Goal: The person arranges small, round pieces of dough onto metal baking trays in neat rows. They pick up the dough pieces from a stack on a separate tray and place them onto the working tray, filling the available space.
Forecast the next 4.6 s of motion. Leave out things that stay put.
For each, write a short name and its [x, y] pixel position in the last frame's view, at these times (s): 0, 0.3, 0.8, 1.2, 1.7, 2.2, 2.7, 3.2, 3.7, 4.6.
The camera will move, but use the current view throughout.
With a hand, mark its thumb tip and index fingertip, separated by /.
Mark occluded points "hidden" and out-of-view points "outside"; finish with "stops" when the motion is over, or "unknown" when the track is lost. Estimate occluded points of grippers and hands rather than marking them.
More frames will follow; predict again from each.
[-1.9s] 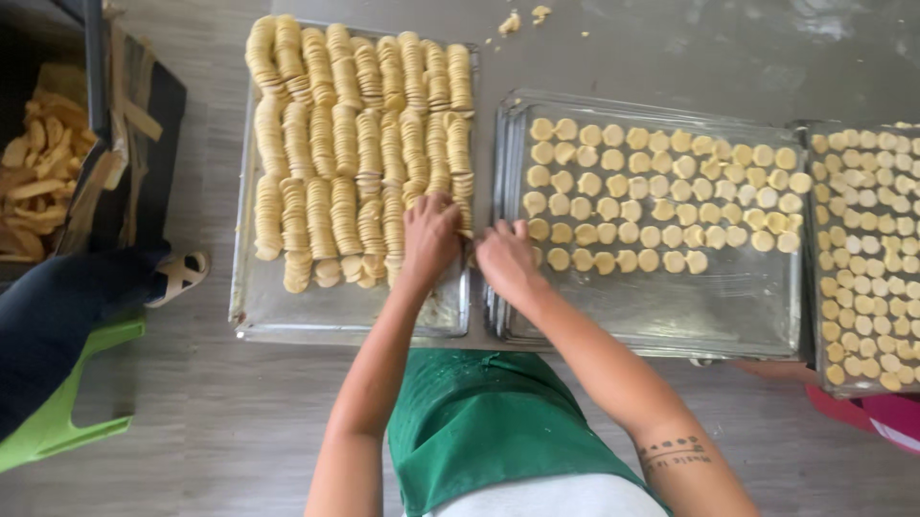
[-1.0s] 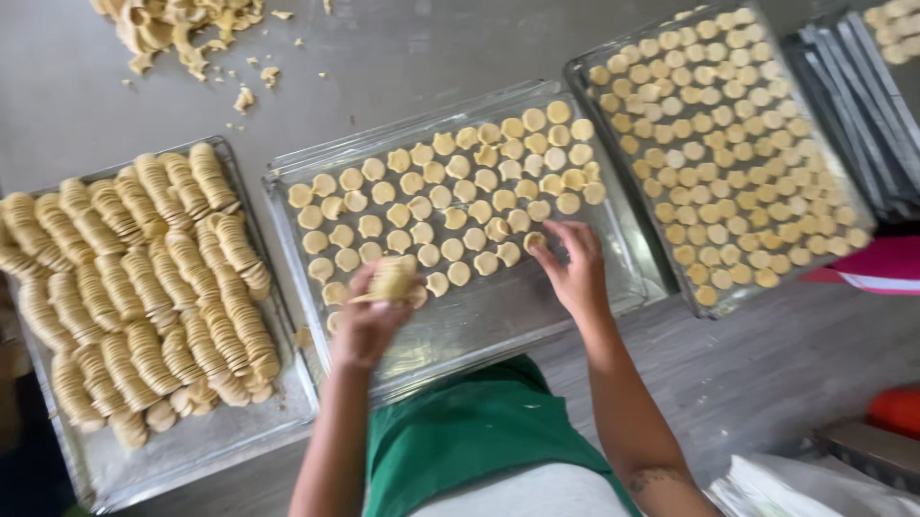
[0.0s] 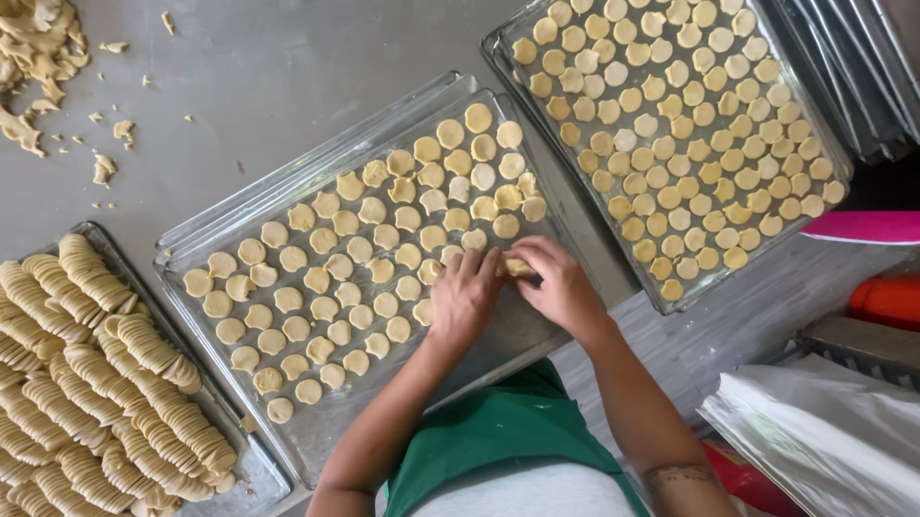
stack of dough rounds: [515, 267] [536, 249] [342, 384] [287, 425] [342, 382] [404, 353] [416, 359] [425, 349] [460, 316] hidden
stack of dough rounds: [164, 358] [164, 358] [164, 358] [164, 358] [164, 358] [164, 358] [164, 358] [164, 358] [164, 358] [144, 357]
left hand: [502, 280]/[495, 250] [500, 278]/[490, 251] [234, 414]/[245, 407] [278, 442]/[253, 435] [320, 396]/[301, 377] [217, 357]/[183, 330] [254, 401]/[248, 386] [338, 413]/[324, 412] [390, 355]/[384, 346] [177, 382]/[172, 370]
right hand: [517, 278]/[515, 251] [530, 258]/[531, 235] [353, 385]/[330, 372] [293, 428]/[277, 418] [345, 385]/[338, 371] [406, 360]/[399, 343] [416, 366]/[416, 347] [428, 353]/[428, 335] [457, 318]/[459, 307] [393, 321]/[386, 309]

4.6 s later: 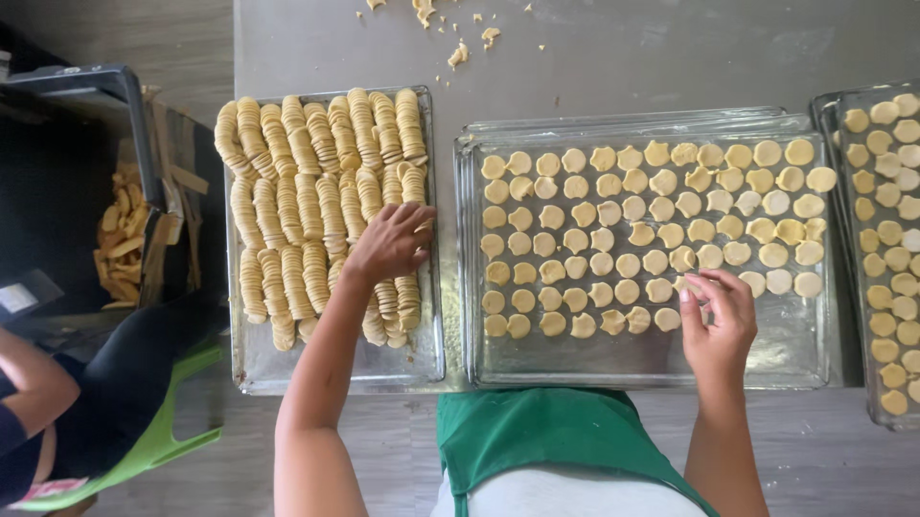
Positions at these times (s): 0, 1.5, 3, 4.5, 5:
stack of dough rounds: [415, 215] [696, 350] [788, 337] [530, 372] [594, 362]
left hand: [422, 249]/[424, 238] [684, 359]/[686, 309] [746, 334]/[749, 324] [491, 380]/[488, 355] [560, 386]/[562, 360]
right hand: [683, 289]/[689, 276] [705, 367]/[716, 342] [788, 343]/[808, 324] [528, 377]/[532, 358] [596, 364]/[603, 356]

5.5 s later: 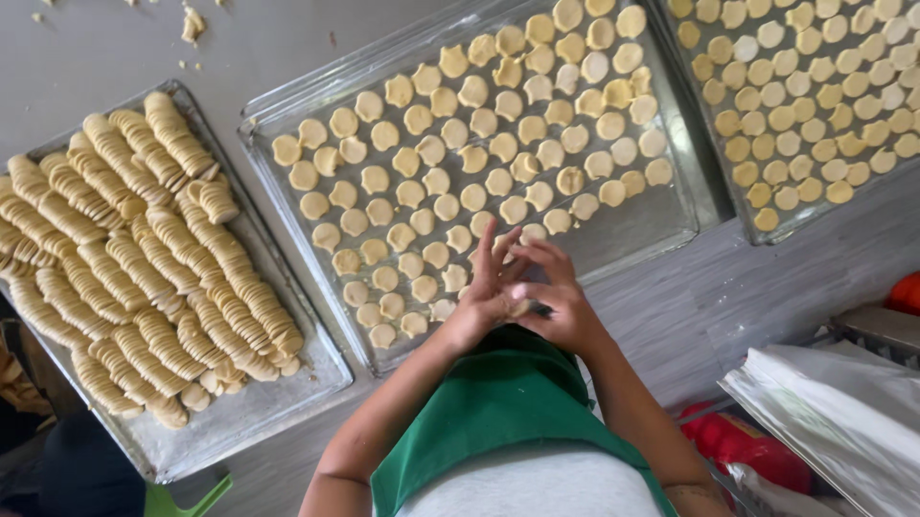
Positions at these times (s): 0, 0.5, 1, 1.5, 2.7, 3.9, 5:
stack of dough rounds: [515, 299] [561, 256] [620, 224] [652, 203] hidden hidden hidden
small stack of dough rounds: [213, 200] [213, 200] [213, 200] [213, 200] [367, 320] [487, 302] [566, 288]
left hand: [519, 286]/[496, 222] [522, 278]/[516, 265] [574, 258]/[572, 232] [609, 246]/[603, 218] [365, 331]/[384, 296] [476, 327]/[465, 300] [524, 297]/[515, 257]
right hand: [508, 317]/[509, 287] [560, 269]/[570, 249] [612, 233]/[623, 213] [649, 211]/[667, 192] [364, 366]/[361, 313] [490, 308]/[492, 291] [555, 295]/[560, 276]

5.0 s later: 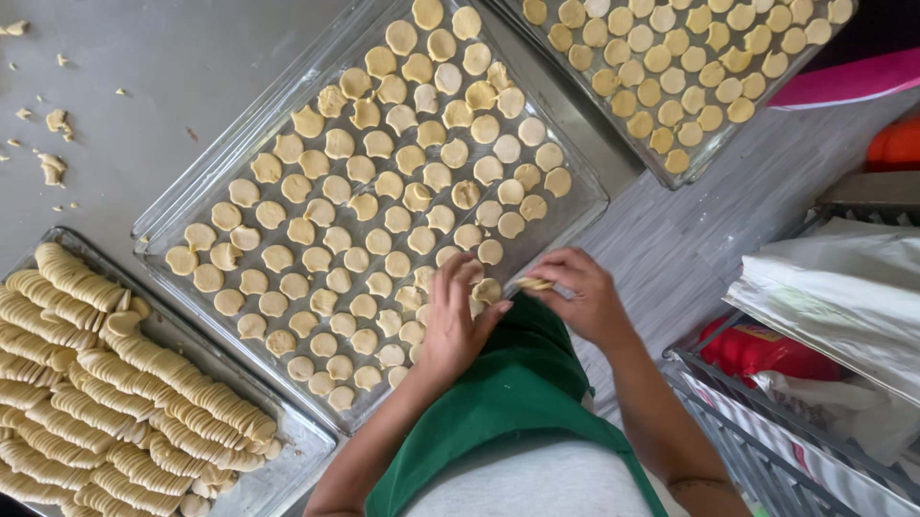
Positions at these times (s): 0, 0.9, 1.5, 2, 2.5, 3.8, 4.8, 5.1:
metal baking tray of dough rounds: [381, 201] [381, 201] [381, 201] [381, 201] [381, 201] [443, 144] outside outside
left hand: [497, 304]/[477, 268] [509, 285]/[484, 257] [149, 282]/[112, 274] [131, 240]/[131, 247] [458, 239]/[452, 236] [248, 245]/[272, 257] outside outside
right hand: [527, 293]/[526, 273] [560, 224]/[568, 204] [569, 193]/[567, 188] [519, 245]/[518, 233] [479, 231]/[473, 212] [662, 166]/[629, 186] [762, 152]/[733, 161] [780, 35]/[821, 7]

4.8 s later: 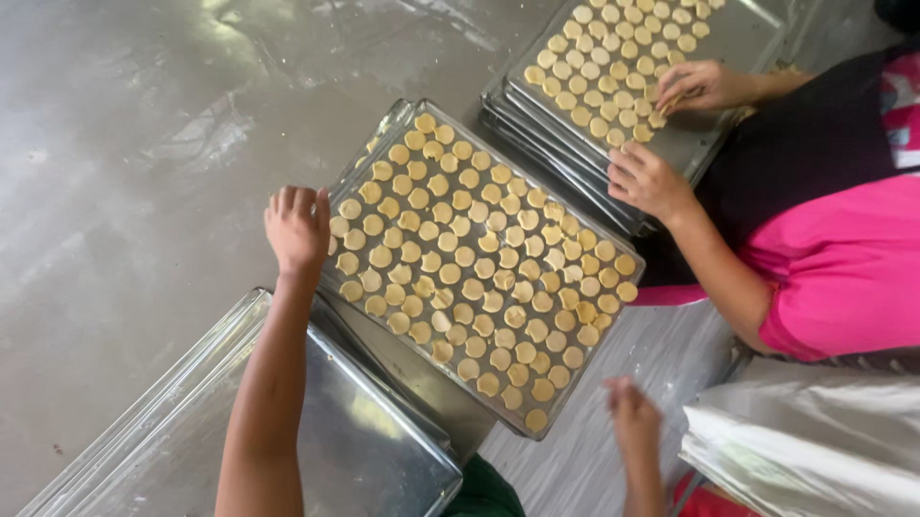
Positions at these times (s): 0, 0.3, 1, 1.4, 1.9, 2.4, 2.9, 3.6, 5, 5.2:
stack of dough rounds: outside outside outside outside outside outside outside outside [145, 470] [170, 443]
left hand: [324, 191]/[315, 201] [262, 350]/[255, 342] outside outside outside outside outside outside [229, 439]/[188, 429] [254, 412]/[220, 401]
right hand: [623, 383]/[607, 386] [604, 290]/[627, 266] [333, 434]/[317, 400] [312, 496]/[303, 467] outside outside outside outside [218, 423]/[211, 407] [238, 400]/[233, 390]

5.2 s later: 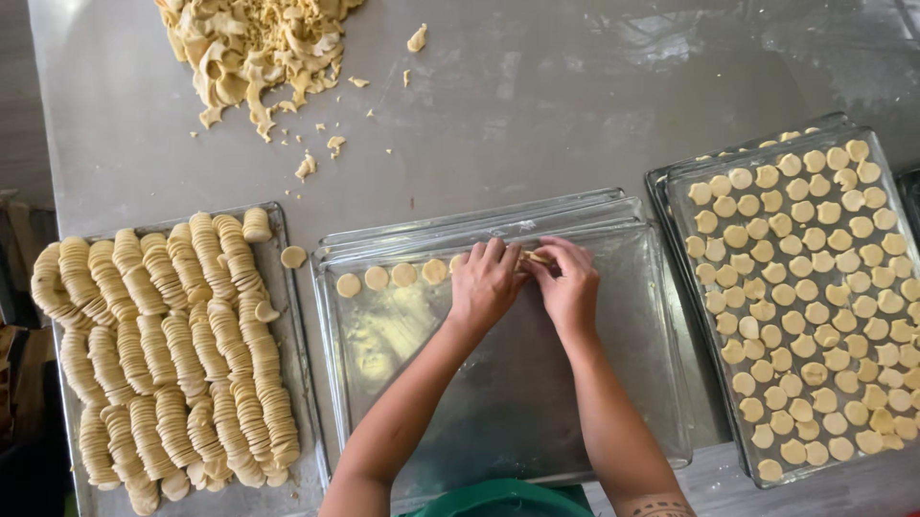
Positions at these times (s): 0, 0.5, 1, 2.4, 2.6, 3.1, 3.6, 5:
stack of dough rounds: [536, 258] [570, 262] [604, 264] [353, 292] [370, 295] hidden hidden hidden
short stack of dough rounds: [256, 224] [256, 224] [256, 224] [256, 224] [256, 224] [255, 216] [319, 246] [539, 273]
left hand: [526, 277]/[517, 249] [561, 270]/[557, 245] [609, 245]/[600, 212] [325, 293]/[318, 285] [362, 310]/[348, 285] [271, 245]/[250, 207] [304, 264]/[294, 244] [527, 293]/[523, 262]
right hand: [529, 259]/[539, 250] [570, 255]/[576, 248] [597, 280]/[608, 251] [367, 298]/[365, 282] [379, 296]/[375, 281] [432, 300]/[436, 283] [379, 315]/[383, 290] [541, 278]/[546, 258]

